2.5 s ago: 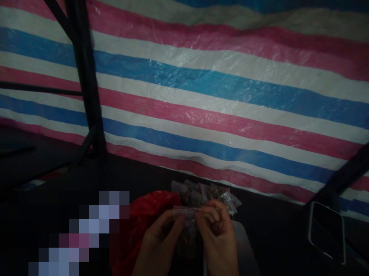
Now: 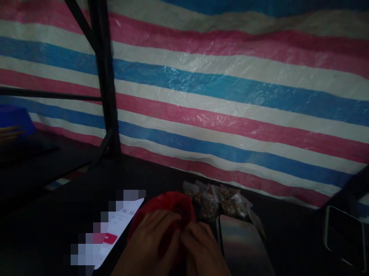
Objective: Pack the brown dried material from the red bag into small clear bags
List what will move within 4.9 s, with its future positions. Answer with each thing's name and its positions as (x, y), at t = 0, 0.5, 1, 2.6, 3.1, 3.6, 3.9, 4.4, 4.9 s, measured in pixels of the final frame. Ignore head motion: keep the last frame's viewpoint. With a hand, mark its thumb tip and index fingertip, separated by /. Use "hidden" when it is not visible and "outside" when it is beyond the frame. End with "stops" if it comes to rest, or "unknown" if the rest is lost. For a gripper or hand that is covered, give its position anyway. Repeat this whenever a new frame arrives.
small clear zip bag: (257, 222) (257, 222) (257, 222) (255, 213) (253, 212) (247, 201) (218, 208) (206, 201) (194, 205)
red plastic bag: (166, 219) (178, 229) (184, 238) (187, 231) (187, 231) (187, 231) (187, 231) (187, 231) (186, 241)
right hand: (186, 248)/(171, 243) (212, 229)/(197, 228) (210, 240)/(192, 226) (258, 208)/(250, 201) (251, 209)/(250, 203) (248, 191)/(251, 187) (209, 204)/(215, 190) (210, 191)/(213, 185) (192, 197)/(192, 194)

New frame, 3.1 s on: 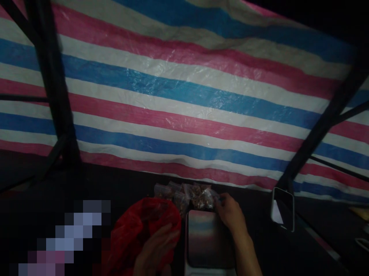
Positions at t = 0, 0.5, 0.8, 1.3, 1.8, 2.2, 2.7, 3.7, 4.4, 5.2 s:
small clear zip bag: (218, 204) (208, 194) (174, 205) (166, 200) (159, 206) (165, 214) (153, 212) (153, 218) (203, 189) (226, 206)
red plastic bag: (144, 232) (144, 232) (144, 232) (144, 232) (145, 243) (140, 238) (135, 245) (136, 244) (146, 236) (137, 240)
right hand: (217, 201)/(218, 196) (211, 185)/(215, 181) (168, 202)/(177, 189) (171, 190)/(176, 184) (157, 199)/(160, 197) (168, 210)/(170, 205) (153, 216)/(148, 206) (161, 201)/(160, 203) (208, 183)/(209, 182) (140, 195)/(145, 187)

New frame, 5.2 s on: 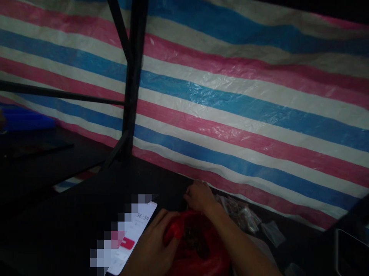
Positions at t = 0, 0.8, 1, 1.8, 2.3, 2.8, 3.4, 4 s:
red plastic bag: (195, 244) (195, 249) (197, 258) (195, 258) (194, 265) (192, 258) (205, 250) (205, 250)
left hand: (174, 232)/(185, 218) (177, 245)/(189, 212) (160, 259)/(188, 238) (162, 249)/(180, 219) (169, 254)/(183, 225) (162, 240)/(179, 223) (188, 204)/(189, 197) (164, 185)/(176, 174)
right hand: (183, 196)/(185, 189) (206, 263)/(197, 249) (219, 270)/(213, 264) outside/(208, 240) outside/(212, 264) (221, 256)/(218, 253) unknown

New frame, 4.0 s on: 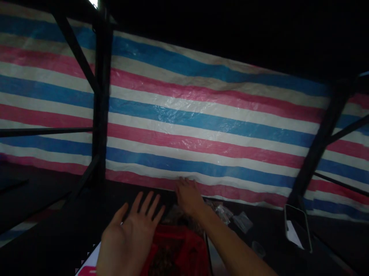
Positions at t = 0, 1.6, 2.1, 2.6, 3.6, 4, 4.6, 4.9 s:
red plastic bag: (176, 251) (176, 251) (176, 251) (176, 251) (164, 264) (169, 259) stops
small clear zip bag: (186, 207) (180, 208) (185, 217) (177, 221) (174, 239) (170, 232) (172, 230) (171, 233)
left hand: (137, 201)/(149, 189) (175, 229)/(170, 217) (181, 228)/(179, 225) (171, 222)/(171, 221) (152, 243)/(163, 221) (164, 231)/(173, 225) (167, 230)/(177, 221) (164, 239)/(173, 226)
right hand: (167, 195)/(160, 189) (174, 221)/(178, 197) (181, 227)/(183, 202) (177, 231)/(178, 205) (178, 242)/(172, 221) (175, 234)/(171, 211) (177, 228)/(172, 213) (178, 228)/(173, 214)

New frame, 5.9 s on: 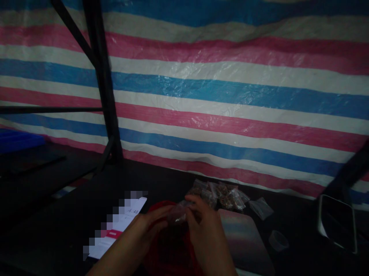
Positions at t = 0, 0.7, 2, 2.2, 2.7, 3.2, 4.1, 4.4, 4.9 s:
small clear zip bag: (179, 213) (170, 179) (210, 167) (251, 174) (265, 209) (263, 211) stops
small clear zip bag: (198, 189) (198, 189) (198, 189) (198, 189) (198, 189) (197, 190) (197, 187) (213, 205) (200, 207)
left hand: (173, 220)/(186, 209) (174, 182)/(170, 185) (218, 172)/(214, 165) (254, 183)/(250, 174) (262, 194)/(257, 188) (208, 181)/(205, 175) (197, 170)/(201, 173) (205, 194)/(217, 200) (181, 217)/(208, 208)
right hand: (187, 206)/(181, 194) (231, 191)/(223, 183) (323, 217)/(308, 209) (323, 217)/(308, 209) (311, 217)/(298, 212) (346, 269)/(339, 265) (285, 210)/(276, 206) (211, 197)/(206, 205) (199, 201)/(203, 212)

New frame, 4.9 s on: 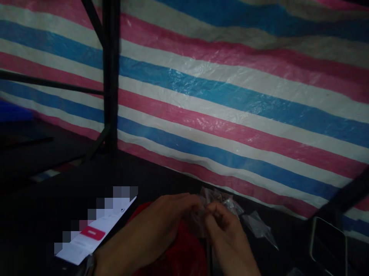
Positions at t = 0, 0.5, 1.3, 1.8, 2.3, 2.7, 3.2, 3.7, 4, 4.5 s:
red plastic bag: (179, 253) (179, 253) (173, 250) (176, 254) (178, 255) (174, 257) (170, 253) (168, 251) (165, 247) (172, 245)
small clear zip bag: (197, 218) (167, 207) (170, 217) (180, 223) (186, 229) (188, 235) (189, 234) (187, 233) (184, 228) (179, 187)
right hand: (196, 210)/(198, 223) (178, 208)/(174, 214) (205, 239)/(186, 225) (209, 227)/(193, 222) (217, 226)/(202, 223) (202, 245)/(189, 236) (203, 236)/(181, 213) (198, 248)/(183, 200) (196, 234)/(181, 217) (205, 223)/(194, 213)

